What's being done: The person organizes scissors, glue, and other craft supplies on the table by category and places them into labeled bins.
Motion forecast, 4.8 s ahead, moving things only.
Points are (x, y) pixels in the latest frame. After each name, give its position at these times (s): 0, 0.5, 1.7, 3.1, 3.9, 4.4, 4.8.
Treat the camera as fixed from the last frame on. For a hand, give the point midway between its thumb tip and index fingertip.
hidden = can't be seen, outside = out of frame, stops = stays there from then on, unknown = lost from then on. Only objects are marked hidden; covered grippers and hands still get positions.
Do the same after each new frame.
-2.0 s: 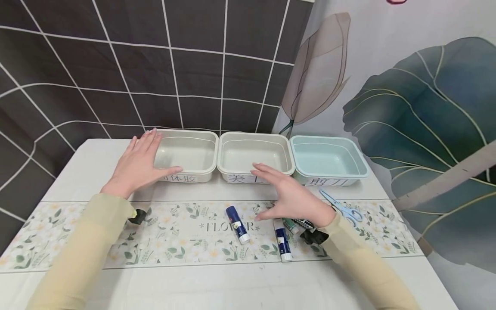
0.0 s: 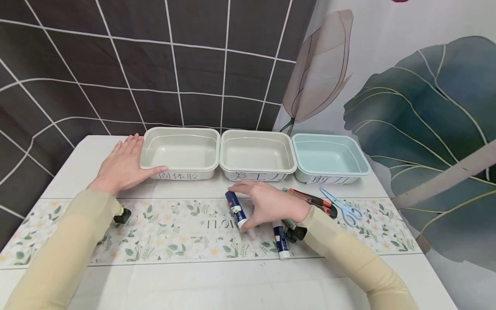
glue stick with navy cap: (236, 210) (222, 174) (205, 138) (182, 161) stops
right hand: (236, 210) (222, 174) (206, 136) (223, 138) (254, 166) (269, 199) (277, 224)

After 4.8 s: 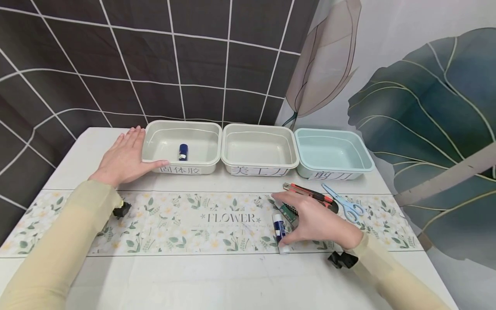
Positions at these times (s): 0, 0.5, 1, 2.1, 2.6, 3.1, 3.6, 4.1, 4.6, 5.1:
navy glue stick with white ends: (280, 232) (280, 232) (280, 233) (277, 219) (270, 209) (260, 196) (248, 185) (234, 167) (221, 151) (207, 141)
right hand: (278, 220) (281, 232) (280, 233) (278, 218) (273, 207) (262, 195) (251, 184) (239, 167) (227, 151) (213, 139)

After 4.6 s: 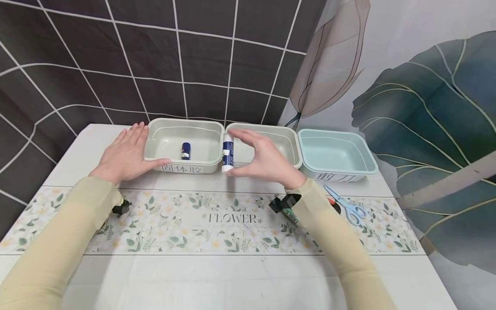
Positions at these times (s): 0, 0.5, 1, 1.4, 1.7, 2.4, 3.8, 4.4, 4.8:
navy glue stick with white ends: (228, 152) (214, 141) (206, 136) (206, 152) stops
right hand: (230, 151) (216, 138) (206, 134) (205, 131) (208, 131) (219, 130) (267, 157) (282, 176) (286, 190)

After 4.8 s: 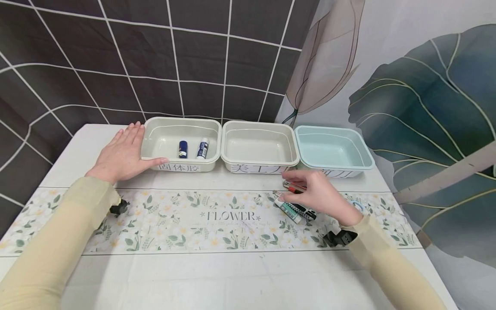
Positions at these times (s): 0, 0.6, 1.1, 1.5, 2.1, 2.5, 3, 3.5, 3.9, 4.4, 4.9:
green and white glue stick: (288, 211) (288, 211) (284, 210) (279, 213) (279, 213) (278, 210) (271, 204) (269, 197) (266, 187) (257, 171) (246, 161)
right hand: (284, 187) (287, 204) (285, 210) (281, 212) (281, 211) (279, 209) (272, 203) (270, 195) (267, 184) (259, 168) (248, 156)

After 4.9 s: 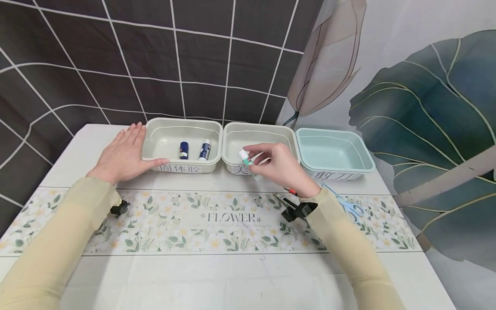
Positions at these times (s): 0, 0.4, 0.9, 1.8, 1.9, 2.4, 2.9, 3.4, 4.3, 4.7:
green and white glue stick: (248, 163) (235, 151) (219, 143) (189, 133) (186, 134) (173, 151) stops
right hand: (250, 158) (236, 147) (221, 138) (189, 126) (185, 126) (179, 118) (182, 115) (198, 115) (223, 122) (234, 131)

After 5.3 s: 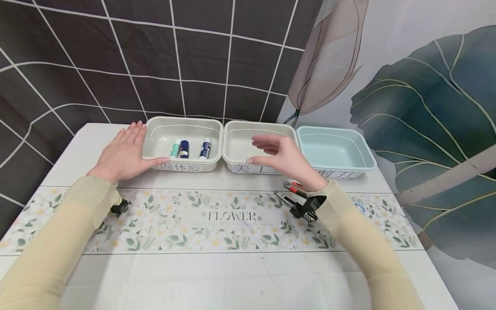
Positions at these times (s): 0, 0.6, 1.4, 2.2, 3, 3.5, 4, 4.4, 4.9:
black and white utility knife: (296, 207) (296, 207) (296, 207) (296, 207) (295, 205) (295, 205) (296, 205) (295, 202) (296, 192)
right hand: (253, 149) (273, 170) (291, 186) (293, 199) (293, 203) (294, 204) (295, 203) (295, 200) (296, 191)

